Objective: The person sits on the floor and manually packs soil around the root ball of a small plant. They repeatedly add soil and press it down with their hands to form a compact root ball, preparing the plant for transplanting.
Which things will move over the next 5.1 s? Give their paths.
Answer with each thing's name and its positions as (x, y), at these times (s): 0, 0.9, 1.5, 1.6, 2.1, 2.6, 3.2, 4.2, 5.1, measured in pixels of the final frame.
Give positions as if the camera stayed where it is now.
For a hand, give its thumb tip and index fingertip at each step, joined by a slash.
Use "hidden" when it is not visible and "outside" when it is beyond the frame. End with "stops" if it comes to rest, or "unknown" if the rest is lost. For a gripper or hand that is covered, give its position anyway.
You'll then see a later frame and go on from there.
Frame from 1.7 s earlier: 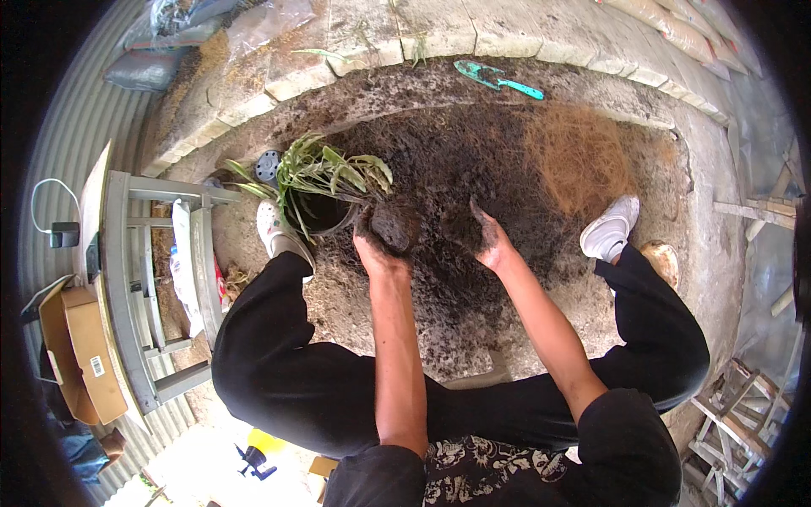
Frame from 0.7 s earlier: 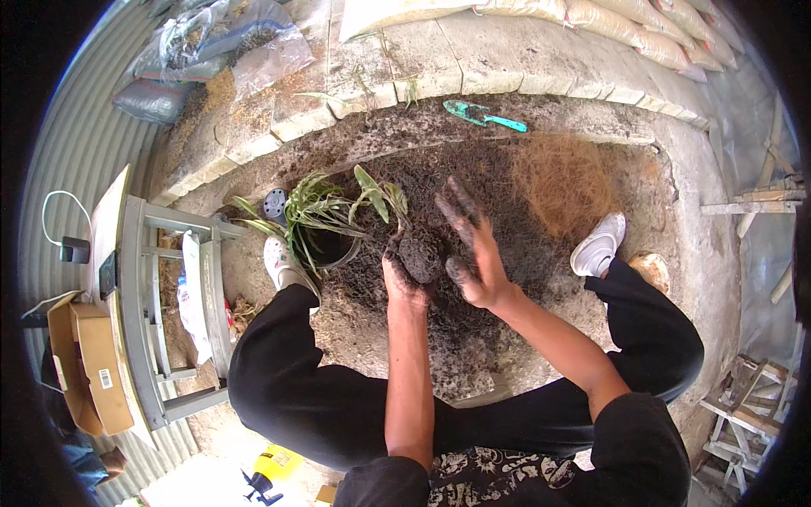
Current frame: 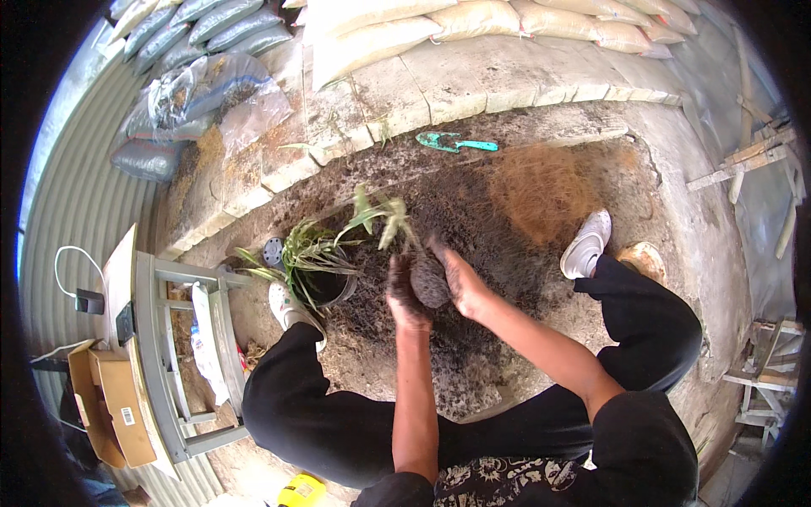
small leafy plant with soil root ball: (427, 278) (417, 272) (431, 267) (438, 265) (437, 272) (436, 278) (437, 279) (458, 253) (458, 257)
left hand: (393, 260)/(412, 243) (393, 263)/(408, 251) (409, 262)/(418, 253) (402, 261)/(413, 244) (413, 255)/(406, 243) (415, 263)/(407, 260) (383, 257)/(377, 260) (371, 285)/(349, 281) (373, 281)/(362, 280)
right hand: (436, 244)/(421, 255) (424, 260)/(423, 254) (444, 250)/(424, 253) (447, 239)/(426, 245) (439, 244)/(424, 249) (436, 252)/(421, 257) (437, 249)/(423, 257) (464, 223)/(443, 231) (459, 227)/(442, 233)

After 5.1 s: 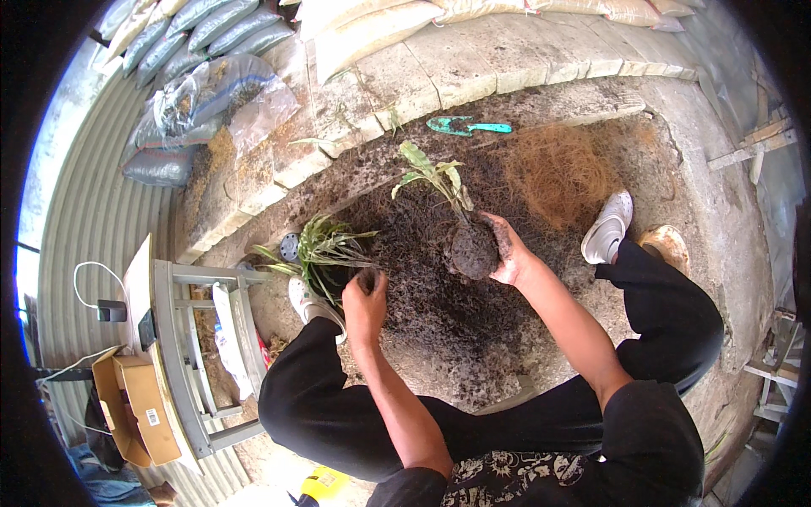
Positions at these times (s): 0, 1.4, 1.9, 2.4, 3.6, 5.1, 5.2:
small leafy plant with soil root ball: (473, 247) (470, 249) (474, 250) (479, 258) (462, 253) (423, 276) (421, 279)
left hand: (386, 274)/(377, 273) (441, 270)/(427, 264) (442, 270)/(431, 273) (426, 256)/(425, 251) (403, 249)/(407, 231) (406, 261)/(421, 253) (394, 260)/(414, 244)
right hand: (472, 215)/(455, 223) (471, 219)/(454, 226) (473, 219)/(455, 226) (472, 223)/(454, 229) (470, 214)/(448, 220) (424, 302)/(413, 274) (431, 287)/(420, 241)

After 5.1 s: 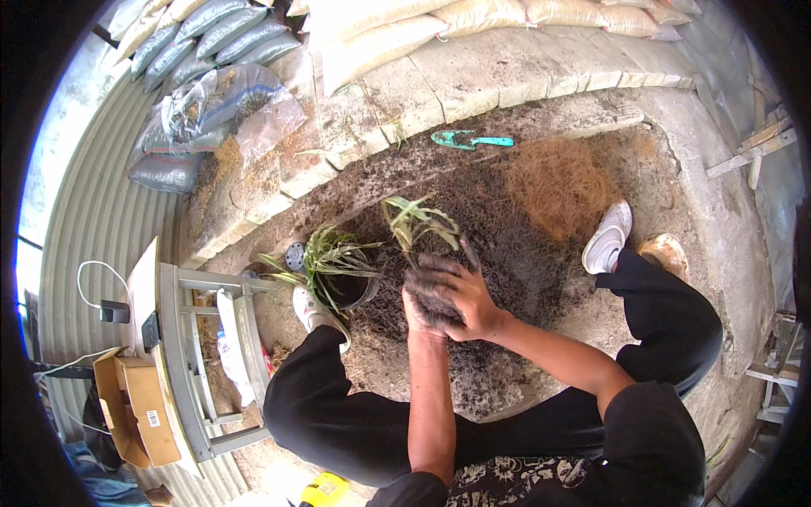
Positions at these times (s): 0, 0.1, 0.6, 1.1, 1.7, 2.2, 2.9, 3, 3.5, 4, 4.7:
small leafy plant with soil root ball: (430, 284) (428, 287) (437, 286) (439, 269) (423, 282) (426, 283) (423, 280) (421, 282) (409, 283) (416, 285) (416, 288)
left hand: (413, 270)/(428, 261) (402, 268)/(421, 253) (398, 273)/(411, 250) (403, 259)/(423, 244) (397, 268)/(417, 252) (410, 269)/(427, 252) (398, 272)/(418, 254) (393, 273)/(412, 254) (382, 276)/(399, 262) (390, 275)/(406, 261) (388, 278)/(404, 265)
right hand: (431, 308)/(421, 281) (439, 293)/(428, 249) (448, 270)/(435, 269) (453, 250)/(437, 251) (458, 248)/(453, 237) (422, 302)/(421, 268) (434, 275)/(435, 241) (447, 253)/(447, 232) (480, 264)/(495, 248) (463, 321)/(479, 293) (466, 334)/(460, 305)

